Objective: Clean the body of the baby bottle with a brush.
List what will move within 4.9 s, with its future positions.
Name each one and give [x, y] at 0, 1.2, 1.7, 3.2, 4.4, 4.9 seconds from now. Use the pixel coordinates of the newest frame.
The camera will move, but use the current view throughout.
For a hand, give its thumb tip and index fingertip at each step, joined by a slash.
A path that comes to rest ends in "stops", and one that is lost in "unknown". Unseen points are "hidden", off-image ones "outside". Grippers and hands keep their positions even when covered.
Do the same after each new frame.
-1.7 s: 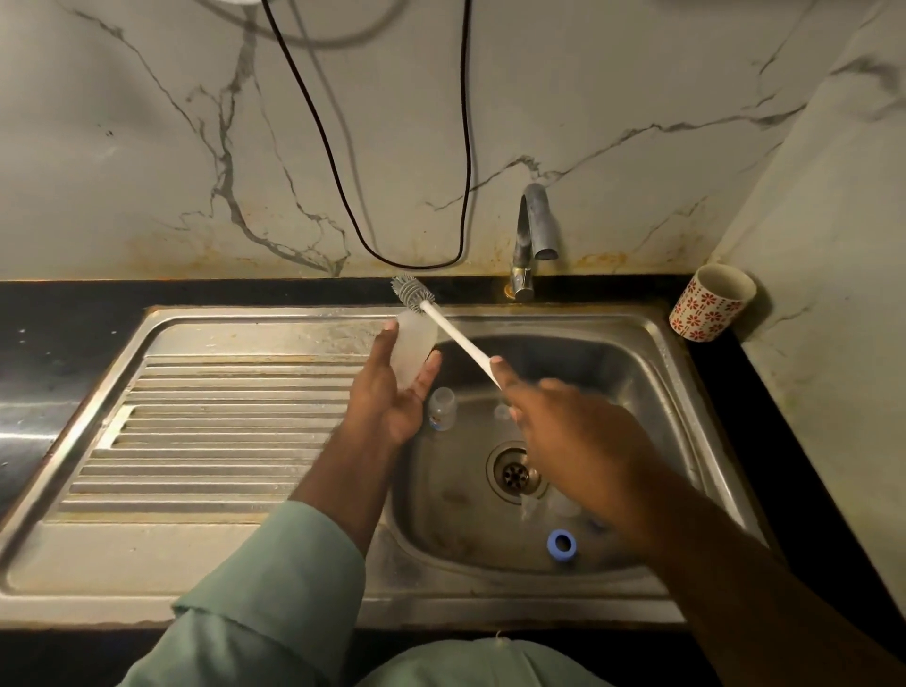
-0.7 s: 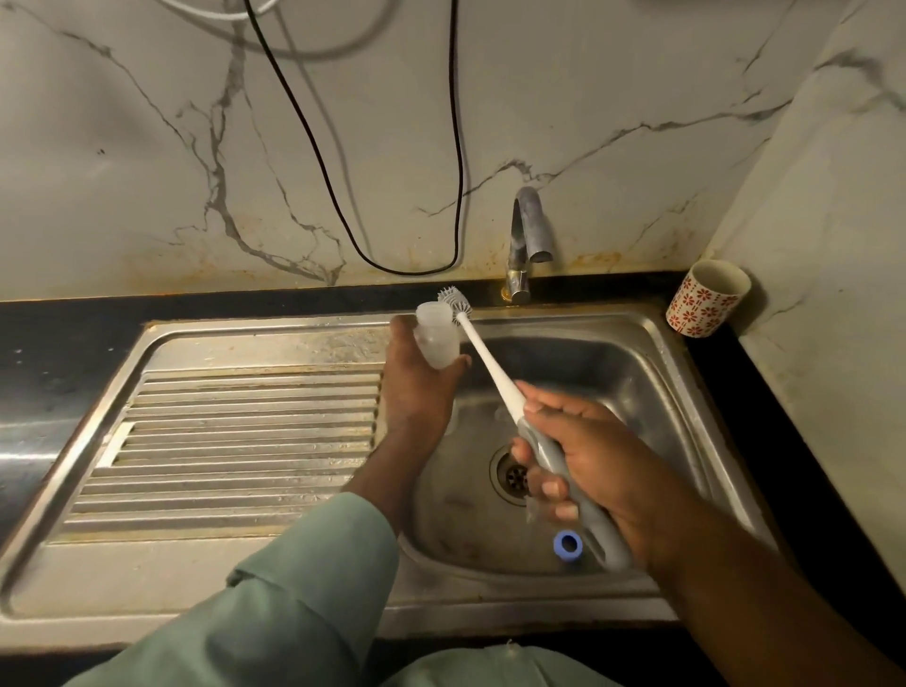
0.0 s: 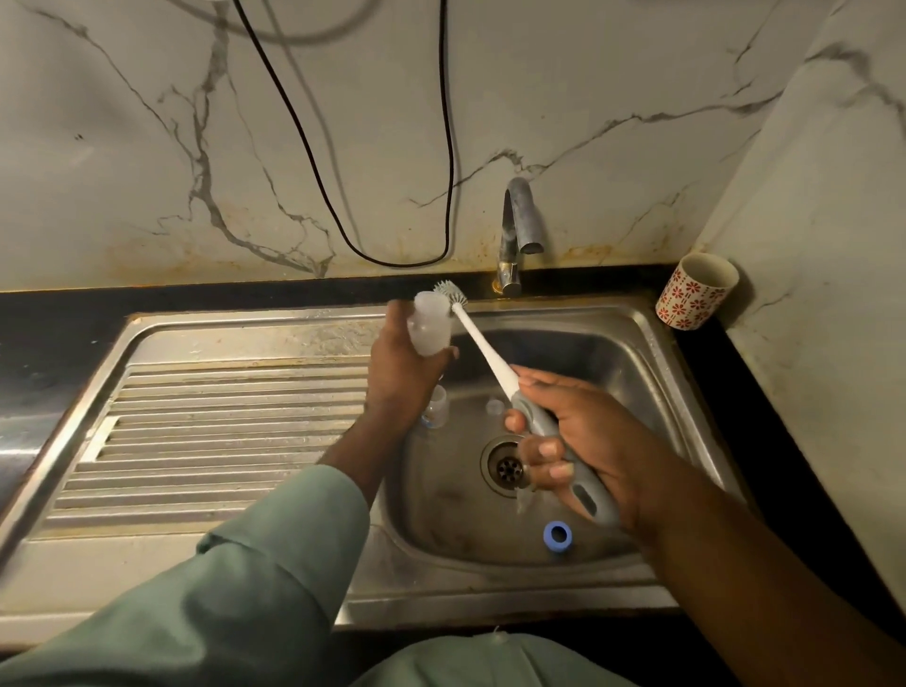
white and grey bottle brush: [518, 394] [555, 462] [504, 435] [562, 430] [545, 440] [539, 442]
translucent baby bottle: [432, 326] [421, 362] [425, 362] [406, 340] [417, 368] [421, 374]
left hand: [450, 347]/[410, 309] [431, 380]/[407, 333] [419, 386]/[405, 332] [429, 354]/[397, 309] [430, 324]/[418, 330] [429, 328]/[420, 332]
right hand: [514, 385]/[488, 366] [560, 453]/[526, 421] [507, 443]/[501, 420] [570, 426]/[543, 391] [536, 422]/[510, 406] [526, 420]/[503, 409]

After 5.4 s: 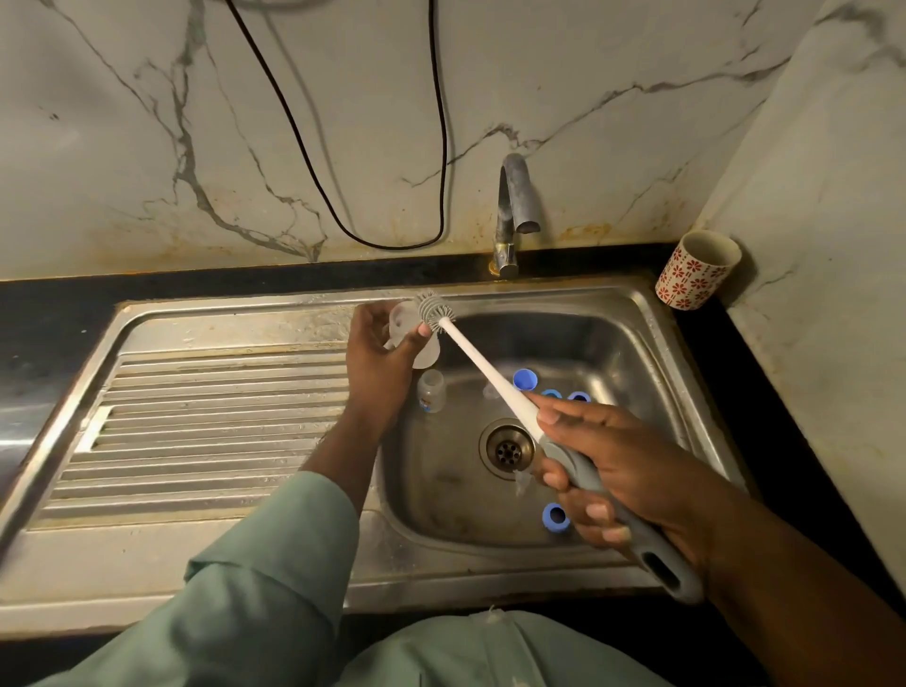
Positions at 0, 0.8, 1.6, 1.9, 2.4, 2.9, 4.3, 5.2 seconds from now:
white and grey bottle brush: [541, 431] [558, 437] [514, 432] [520, 429] [507, 413] [526, 441] [449, 452] [480, 439]
translucent baby bottle: [413, 336] [421, 376] [419, 345] [425, 342] [420, 330] [401, 325] [375, 356] [390, 347]
left hand: [430, 327]/[404, 313] [409, 297]/[429, 338] [377, 294]/[400, 324] [427, 301]/[421, 319] [422, 307]/[416, 317] [405, 298]/[393, 309] [361, 332]/[370, 339] [353, 330]/[385, 336]
right hand: [531, 407]/[506, 397] [558, 447]/[522, 415] [519, 446]/[502, 393] [522, 443]/[508, 395] [509, 427]/[495, 387] [514, 458]/[506, 400] [444, 468]/[448, 422] [476, 454]/[468, 407]

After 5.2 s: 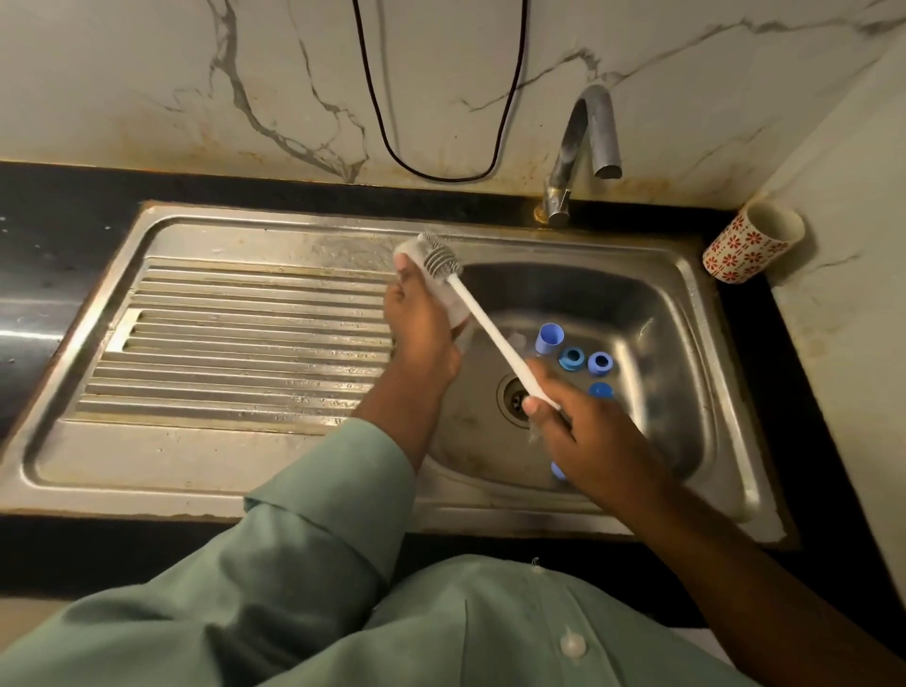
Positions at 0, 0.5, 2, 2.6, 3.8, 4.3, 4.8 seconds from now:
white and grey bottle brush: [532, 385] [546, 397] [548, 373] [560, 380] [555, 381] [534, 383] [537, 389]
translucent baby bottle: [439, 283] [449, 296] [462, 276] [478, 289] [452, 276] [443, 279] [430, 282]
left hand: [406, 261]/[433, 271] [449, 271]/[448, 283] [464, 258]/[450, 268] [465, 266]/[466, 274] [468, 251]/[441, 265] [430, 243]/[441, 263] [414, 240]/[428, 266]
right hand: [529, 399]/[522, 353] [542, 414]/[532, 373] [543, 389]/[539, 347] [561, 401]/[554, 360] [555, 386]/[547, 355] [530, 390]/[519, 352] [530, 395]/[523, 358]

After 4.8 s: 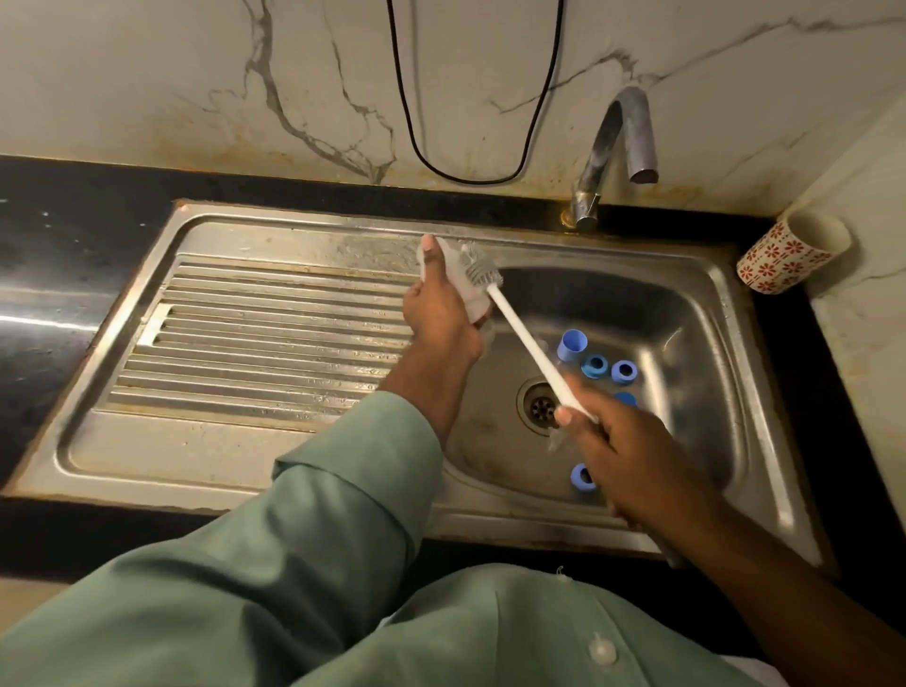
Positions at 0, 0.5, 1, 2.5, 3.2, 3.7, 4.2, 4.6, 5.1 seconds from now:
white and grey bottle brush: [566, 397] [569, 376] [580, 394] [600, 390] [591, 407] [559, 388] [523, 408] [522, 376] [537, 404]
translucent baby bottle: [457, 283] [498, 301] [481, 298] [490, 310] [470, 299] [459, 302] [412, 293] [450, 292] [448, 283]
left hand: [442, 241]/[455, 267] [468, 262]/[486, 278] [484, 265]/[469, 286] [491, 279]/[483, 290] [476, 266]/[455, 286] [466, 265]/[435, 292] [424, 264]/[396, 282] [447, 265]/[454, 276] [447, 254]/[425, 265]
right hand: [559, 402]/[552, 364] [569, 394]/[563, 356] [574, 399]/[560, 365] [598, 396]/[582, 364] [587, 414]/[573, 374] [552, 397]/[548, 352] [509, 414]/[507, 370] [515, 386]/[518, 350] [523, 414]/[525, 377]

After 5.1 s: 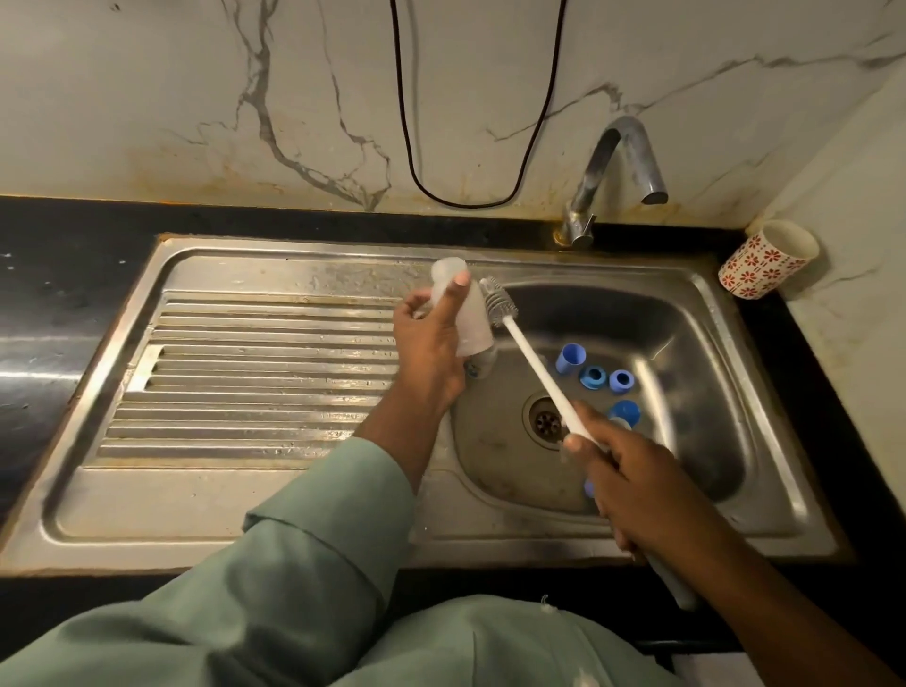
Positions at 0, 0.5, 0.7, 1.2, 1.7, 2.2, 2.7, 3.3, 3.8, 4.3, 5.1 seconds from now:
white and grey bottle brush: [575, 424] [567, 429] [561, 397] [565, 405] [572, 420] [567, 411] [558, 421] [549, 414] [558, 402] [545, 404] [580, 415]
translucent baby bottle: [464, 309] [456, 305] [479, 311] [465, 293] [465, 296] [474, 306] [457, 306] [433, 293] [452, 298] [448, 292] [477, 308]
left hand: [466, 281]/[438, 292] [455, 273]/[437, 290] [466, 290]/[462, 302] [463, 262]/[451, 282] [465, 263]/[464, 283] [464, 268]/[491, 289] [464, 274]/[451, 299] [440, 261]/[433, 292] [459, 271]/[458, 296] [449, 264]/[456, 288] [473, 278]/[485, 302]
right hand: [564, 435]/[557, 398] [556, 436]/[553, 391] [556, 408]/[553, 369] [554, 412]/[550, 371] [558, 422]/[555, 380] [560, 421]/[558, 383] [547, 426]/[544, 390] [541, 419]/[538, 379] [555, 407]/[551, 370] [548, 418]/[547, 379] [575, 435]/[570, 395]

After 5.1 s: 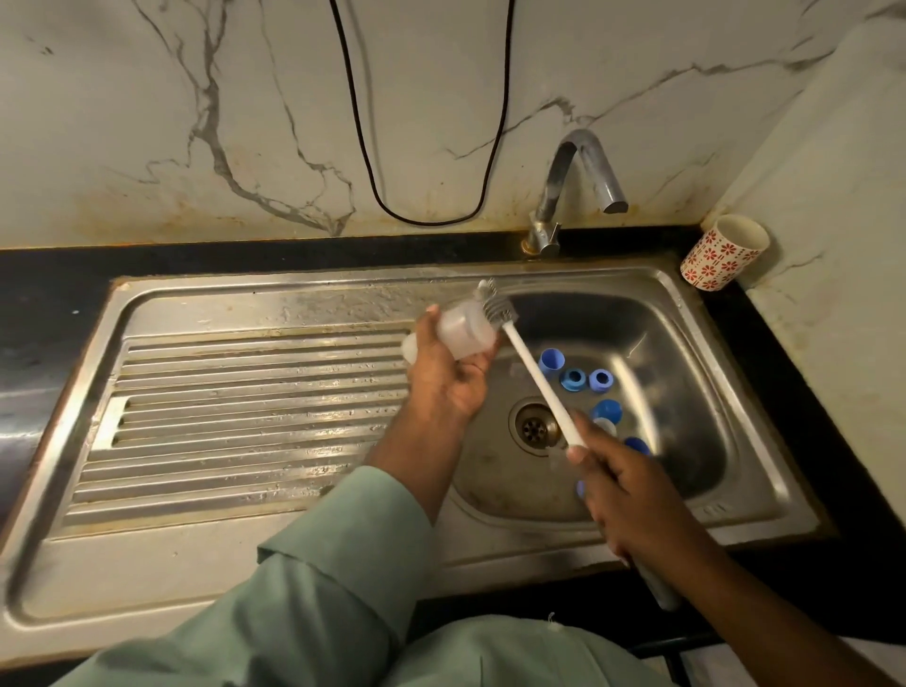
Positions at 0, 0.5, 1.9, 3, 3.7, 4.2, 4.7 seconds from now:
white and grey bottle brush: [568, 428] [582, 446] [663, 398] [713, 427] [657, 367] [651, 359] [631, 401]
translucent baby bottle: [456, 330] [461, 329] hidden [507, 467] stops
translucent baby bottle: [603, 428] [603, 428] [603, 428] [482, 323] [510, 324] [495, 331] [494, 347]
left hand: [449, 299]/[463, 320] [436, 304]/[465, 315] [532, 492]/[508, 434] [491, 327]/[505, 329] [510, 306]/[520, 321] [484, 310]/[478, 313] [487, 318]/[473, 300]
right hand: [565, 448]/[556, 409] [581, 469]/[565, 415] [658, 402]/[640, 371] [715, 450]/[696, 408] [673, 392]/[680, 367] [663, 370]/[669, 352] [627, 400]/[633, 422]

